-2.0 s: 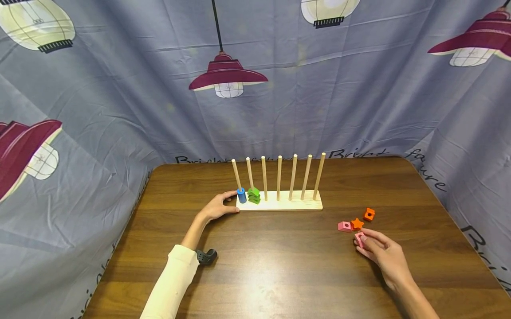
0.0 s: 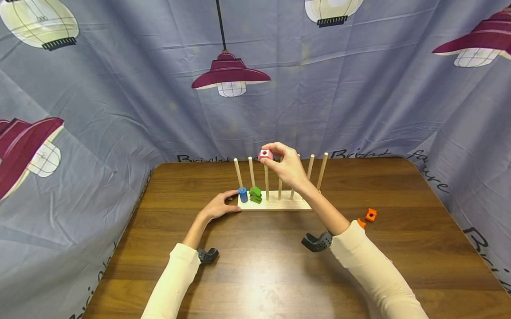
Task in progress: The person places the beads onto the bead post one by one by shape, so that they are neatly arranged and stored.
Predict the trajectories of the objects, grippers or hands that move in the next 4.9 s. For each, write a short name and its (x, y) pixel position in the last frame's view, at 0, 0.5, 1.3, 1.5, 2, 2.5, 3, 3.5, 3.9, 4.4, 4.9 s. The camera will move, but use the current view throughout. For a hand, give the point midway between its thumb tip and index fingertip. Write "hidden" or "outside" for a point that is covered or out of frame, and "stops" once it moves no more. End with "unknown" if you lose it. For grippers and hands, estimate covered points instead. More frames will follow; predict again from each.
pink trapezoid bead: (265, 155) (266, 170) (267, 197) stops
pink trapezoid bead: (346, 226) (346, 226) (346, 226) (346, 226) (346, 226) (346, 226) (346, 226) (345, 226) (342, 228) (323, 203) (283, 164)
right hand: (267, 155) (269, 170) (272, 194) (278, 195) (299, 207) (343, 220) (358, 227) (354, 228) (351, 230) (331, 204) (292, 165)

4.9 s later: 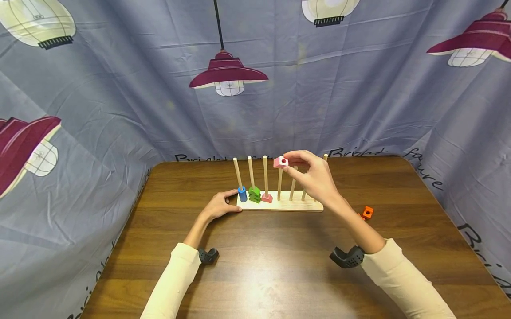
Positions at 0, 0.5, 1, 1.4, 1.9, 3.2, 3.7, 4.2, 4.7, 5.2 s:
pink trapezoid bead: (281, 162) (264, 154) (265, 163) (266, 183) (267, 194) stops
orange star bead: (357, 220) (357, 220) (357, 220) (357, 220) (357, 220) (358, 218) (345, 217) (338, 212) (327, 210) (315, 193)
right hand: (289, 164) (271, 154) (272, 160) (272, 180) (275, 195) (364, 219) (351, 220) (344, 214) (334, 212) (320, 194)

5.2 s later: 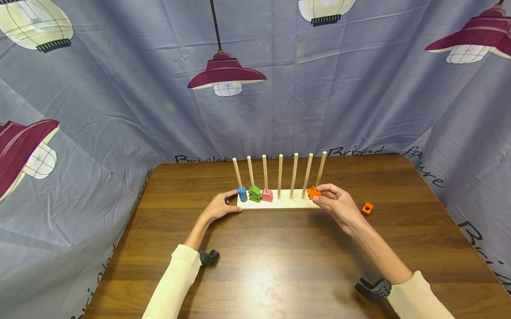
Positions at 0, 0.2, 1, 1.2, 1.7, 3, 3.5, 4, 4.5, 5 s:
orange star bead: (314, 192) (306, 181) (288, 147) (285, 149) (280, 157) (279, 196) stops
orange star bead: (367, 208) (367, 208) (367, 208) (367, 208) (367, 208) (367, 208) (367, 208) (367, 208) (362, 206) (350, 199)
right hand: (320, 194) (311, 181) (292, 147) (289, 149) (286, 158) (287, 193) (331, 199) (378, 207) (370, 208) (356, 201)

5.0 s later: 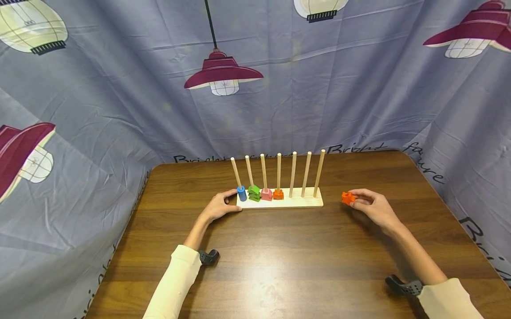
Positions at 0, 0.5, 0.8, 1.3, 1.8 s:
orange star bead: (348, 198) (319, 177) (300, 153) (279, 150) (279, 164)
right hand: (355, 199) (326, 178) (307, 155) (286, 150) (287, 162)

